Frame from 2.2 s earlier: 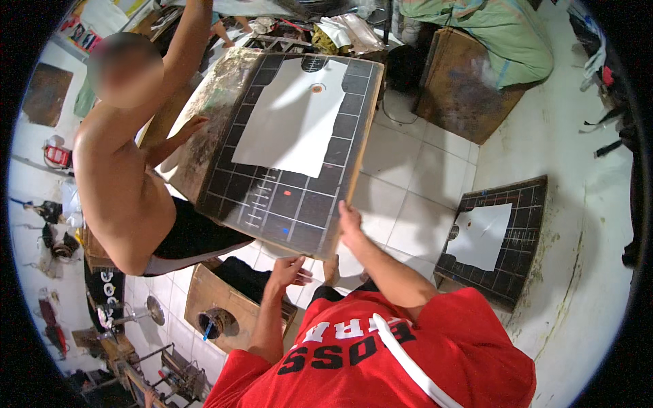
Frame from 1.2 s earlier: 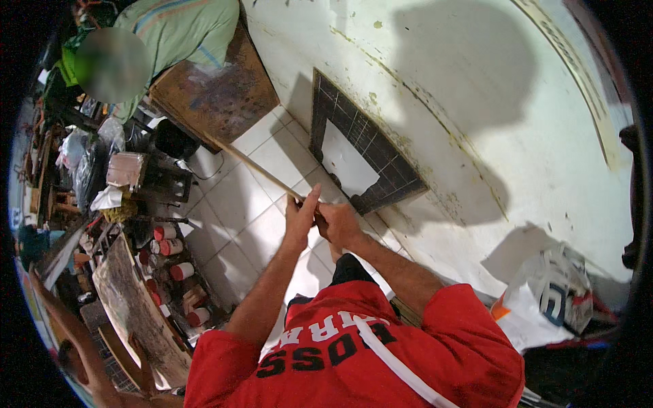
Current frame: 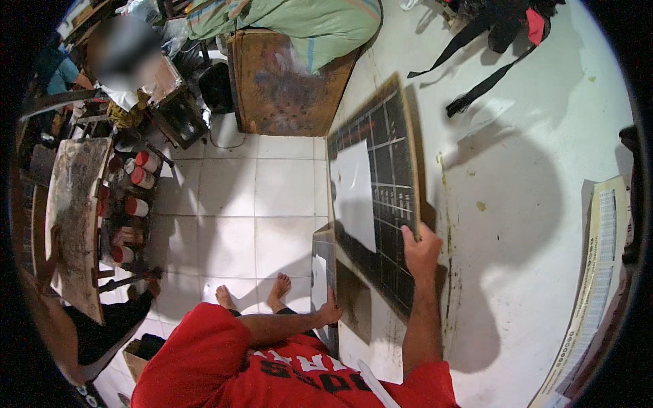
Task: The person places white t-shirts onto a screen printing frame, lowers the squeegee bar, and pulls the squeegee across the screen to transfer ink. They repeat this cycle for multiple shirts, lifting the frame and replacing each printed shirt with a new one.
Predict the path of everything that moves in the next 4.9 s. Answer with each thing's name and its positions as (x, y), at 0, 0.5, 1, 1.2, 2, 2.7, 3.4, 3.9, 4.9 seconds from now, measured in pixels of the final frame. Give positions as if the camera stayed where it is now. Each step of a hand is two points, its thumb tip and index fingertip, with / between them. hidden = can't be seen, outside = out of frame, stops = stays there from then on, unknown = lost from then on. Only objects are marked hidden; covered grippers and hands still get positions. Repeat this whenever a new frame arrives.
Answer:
black gridded board with white shirt panel: (323, 286) (261, 371) (261, 371) (261, 371) (261, 371) (380, 323) (360, 225) (355, 125) (290, 182)
black gridded board with white shirt panel: (372, 194) (429, 128) (204, 216) (191, 236) (87, 234) (67, 251) stops
left hand: (342, 310)/(326, 286) (337, 220)/(359, 228) (139, 243)/(148, 249) (115, 261)/(123, 266) (133, 355)/(121, 350) (160, 226)/(152, 207) (197, 259)/(198, 258) (176, 173)/(177, 173) (221, 269)/(218, 268)
right hand: (403, 229)/(410, 227) (428, 294)/(438, 284) (371, 257)/(355, 255) (325, 238)/(327, 242) (145, 225)/(145, 230) (377, 305)/(402, 299) (369, 262)/(378, 258) (378, 184)/(387, 178) (347, 171)/(352, 171)

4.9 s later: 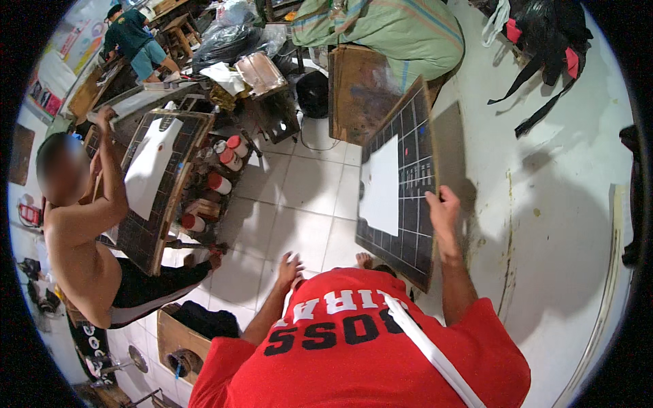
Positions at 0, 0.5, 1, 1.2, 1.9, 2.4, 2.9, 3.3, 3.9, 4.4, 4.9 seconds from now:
black gridded board with white shirt panel: (396, 189) (296, 150) (310, 172) (310, 172) (311, 164) (390, 153) (427, 204) (431, 206) (408, 213) stops
hinged screen printing frame: (143, 102) (143, 102) (143, 102) (143, 102) (143, 102) (143, 102) (143, 102) (143, 102) (143, 102) (143, 102) (98, 120)
left hand: (296, 256)/(292, 254) (249, 186)/(265, 187) (220, 186)/(232, 197) (219, 184)/(228, 196) (223, 179)/(236, 186) (306, 191)/(305, 200) (211, 262)/(213, 267) (239, 283)/(237, 287) (151, 260)/(151, 260) (128, 164)/(131, 153) (133, 174)/(138, 164)
right hand: (428, 192)/(432, 193) (427, 296)/(410, 281) (404, 329)/(392, 317) (402, 325)/(392, 313) (407, 317)/(396, 304) (437, 249)/(448, 242) (442, 212)/(449, 213) (458, 209)/(462, 199) (416, 260)/(424, 258) (283, 213)/(294, 205) (124, 137)/(125, 133)

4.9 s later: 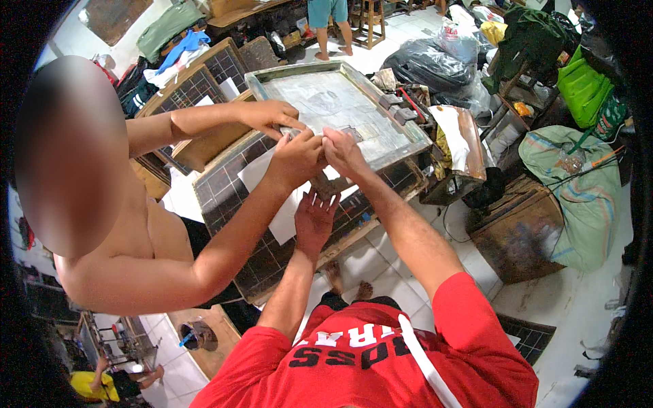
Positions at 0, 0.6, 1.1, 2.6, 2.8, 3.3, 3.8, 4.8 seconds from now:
black gridded board with white shirt panel: (281, 209) (281, 209) (281, 209) (281, 209) (281, 209) (289, 190) (322, 204) (370, 351)
hinged screen printing frame: (337, 117) (334, 119) (332, 62) (420, 40) (414, 36) (426, 67) (402, 73) (398, 73)
small ink-stained squeegee: (294, 134) (322, 128) hidden hidden hidden hidden hidden hidden
left hand: (303, 192)/(316, 181) (302, 205)/(313, 197) (348, 120)/(371, 110) (238, 329)/(238, 338) (214, 292)/(215, 296) (207, 230)/(214, 237) (250, 229)/(255, 236) (211, 127)/(211, 128)
right hand: (324, 139)/(324, 130) (290, 178)/(305, 142) (341, 81)/(347, 36) (446, 11)/outside (455, 14)/outside (436, 27)/outside (423, 51)/(443, 16) (437, 97)/(445, 60)

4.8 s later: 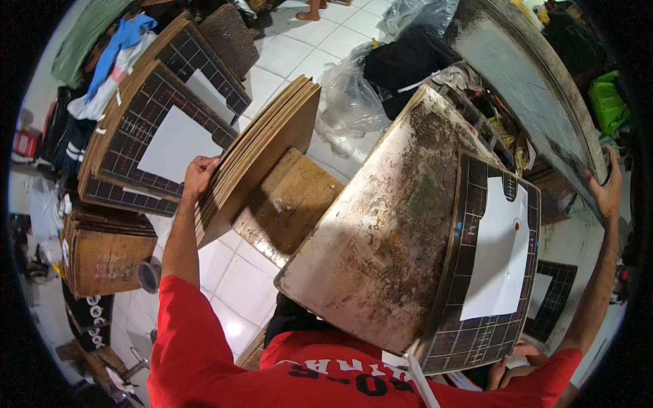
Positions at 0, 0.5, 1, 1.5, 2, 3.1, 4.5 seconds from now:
black gridded board with white shirt panel: (240, 148) (243, 143) (220, 133) (319, 219) (326, 197) (411, 238) (420, 245)
hinged screen printing frame: (525, 92) (526, 94) (522, 86) (524, 82) (528, 99) (560, 156) (452, 170)
left hand: (216, 161)/(213, 160) (217, 163)/(218, 154) (193, 139)/(190, 135) (302, 324)/(283, 306) (205, 263)/(212, 271) (300, 250)/(274, 236) (389, 215)/(403, 193)
right hand: (593, 170)/(605, 143) (584, 187)/(598, 160) (581, 173)/(598, 146) (582, 146)/(597, 119) (579, 160)/(597, 132) (588, 158)/(603, 134) (463, 224)/(467, 216)

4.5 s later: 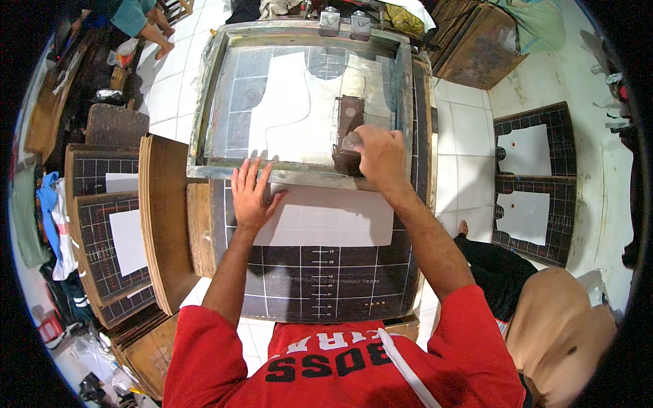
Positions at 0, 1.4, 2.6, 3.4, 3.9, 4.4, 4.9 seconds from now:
black gridded board with white shirt panel: hidden hidden hidden hidden (152, 214) (101, 225) (234, 217)
hinged screen printing frame: (304, 104) (298, 107) (300, 111) (254, 20) outside outside outside
small ink-stained squeegee: (352, 145) (354, 96) (347, 163) hidden hidden hidden hidden
left hand: (278, 190)/(269, 164) (278, 196)/(272, 167) (275, 187)/(271, 164) (137, 155)/(112, 148) (148, 220)/(148, 216) (92, 240)/(90, 240) (226, 317)/(211, 317)
right hand: (360, 147)/(356, 136) (366, 104)/(360, 90) (359, 176)/(352, 156) outside outside outside outside

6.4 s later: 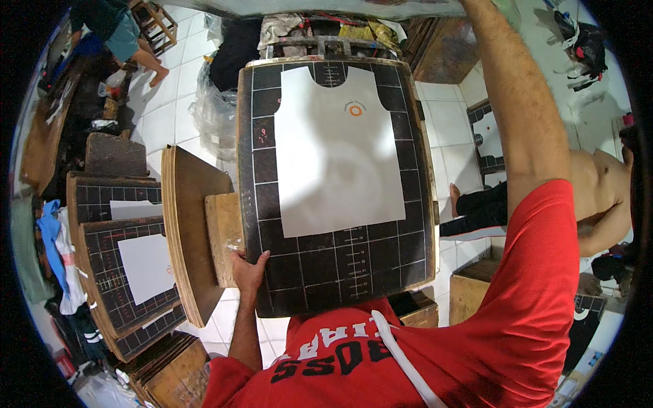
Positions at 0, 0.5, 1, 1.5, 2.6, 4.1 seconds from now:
hinged screen printing frame: (347, 6) (318, 73) (314, 106) (313, 108) (315, 108) (359, 6)
small ink-stained squeegee: hidden (389, 86) (358, 142) (356, 94) (359, 142) hidden
left hand: (266, 252)/(243, 253) (232, 135)/(248, 122) (286, 179)/(269, 164) (289, 191)/(275, 163) (287, 184)/(275, 161) (164, 242)/(167, 240)
right hand: outside (376, 82)/(393, 85) (368, 144)/(362, 135) (362, 98)/(359, 89) (371, 144)/(366, 134) outside

